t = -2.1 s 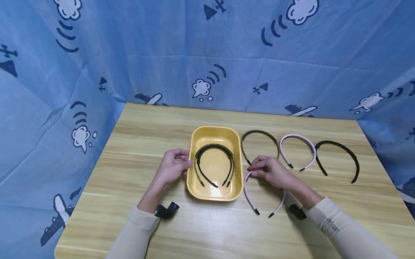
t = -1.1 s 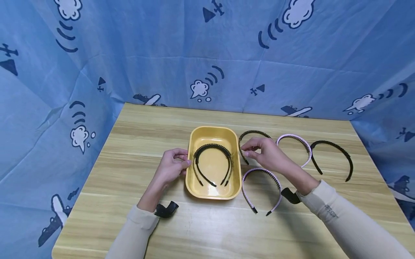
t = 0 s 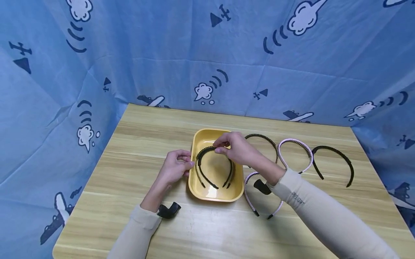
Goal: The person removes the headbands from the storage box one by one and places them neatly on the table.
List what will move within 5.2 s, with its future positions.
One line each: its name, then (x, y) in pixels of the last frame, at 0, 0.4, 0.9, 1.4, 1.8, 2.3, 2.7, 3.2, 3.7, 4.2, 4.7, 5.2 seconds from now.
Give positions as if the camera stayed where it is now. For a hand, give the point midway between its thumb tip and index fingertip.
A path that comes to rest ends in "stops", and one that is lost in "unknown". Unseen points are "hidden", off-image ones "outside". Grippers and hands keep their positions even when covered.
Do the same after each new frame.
right hand: (221, 149) (213, 148) (206, 148) (205, 148) (205, 148) (207, 152) (207, 153) (206, 153) (205, 153) (206, 150) (208, 148) (209, 148)

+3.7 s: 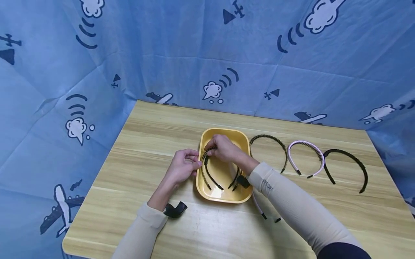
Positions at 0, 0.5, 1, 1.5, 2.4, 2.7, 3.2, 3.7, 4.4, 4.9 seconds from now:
dark brown toothed headband: (221, 166) (222, 164) (224, 163) (228, 162) (238, 164) (244, 165) (254, 168) (265, 173) (281, 181) (292, 187)
right hand: (213, 153) (214, 150) (216, 148) (217, 148) (226, 147) (231, 148) (241, 152) (252, 156) (268, 164) (279, 169)

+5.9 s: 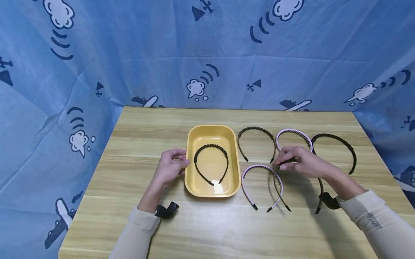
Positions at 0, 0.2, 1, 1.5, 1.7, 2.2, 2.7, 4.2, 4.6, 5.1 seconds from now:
dark brown toothed headband: (298, 181) (302, 182) (307, 189) (306, 190) stops
right hand: (284, 167) (288, 168) (294, 172) (292, 174) (292, 175) (292, 176) (292, 176) (294, 169) (286, 164) (276, 159)

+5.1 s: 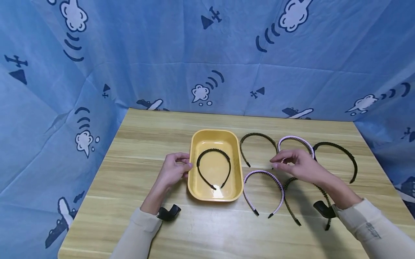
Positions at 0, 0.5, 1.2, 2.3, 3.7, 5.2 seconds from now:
right hand: (279, 164) (258, 160) (232, 153) (204, 152) (207, 150) (204, 158)

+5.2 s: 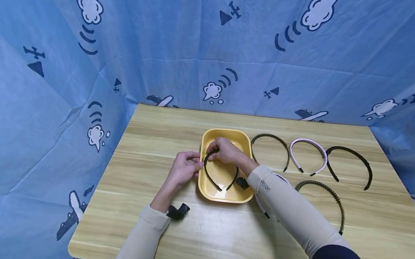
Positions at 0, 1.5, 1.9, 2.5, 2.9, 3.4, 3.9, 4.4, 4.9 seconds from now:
black toothed headband: (221, 168) (223, 163) (226, 161) (233, 161) (240, 160) (254, 162) (268, 166) (281, 171) (295, 174)
right hand: (215, 157) (216, 149) (218, 147) (224, 147) (231, 147) (244, 148) (257, 152) (269, 157) (282, 161)

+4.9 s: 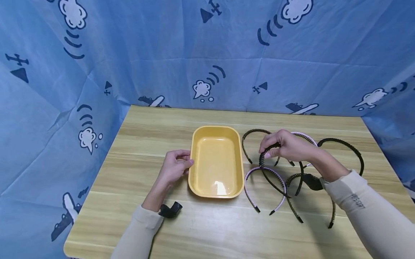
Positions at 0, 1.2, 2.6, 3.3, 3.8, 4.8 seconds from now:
black toothed headband: (281, 168) (303, 176) (346, 190) (358, 199) (359, 203) (356, 204)
right hand: (269, 155) (291, 161) (331, 173) (343, 180) (345, 184) (342, 184)

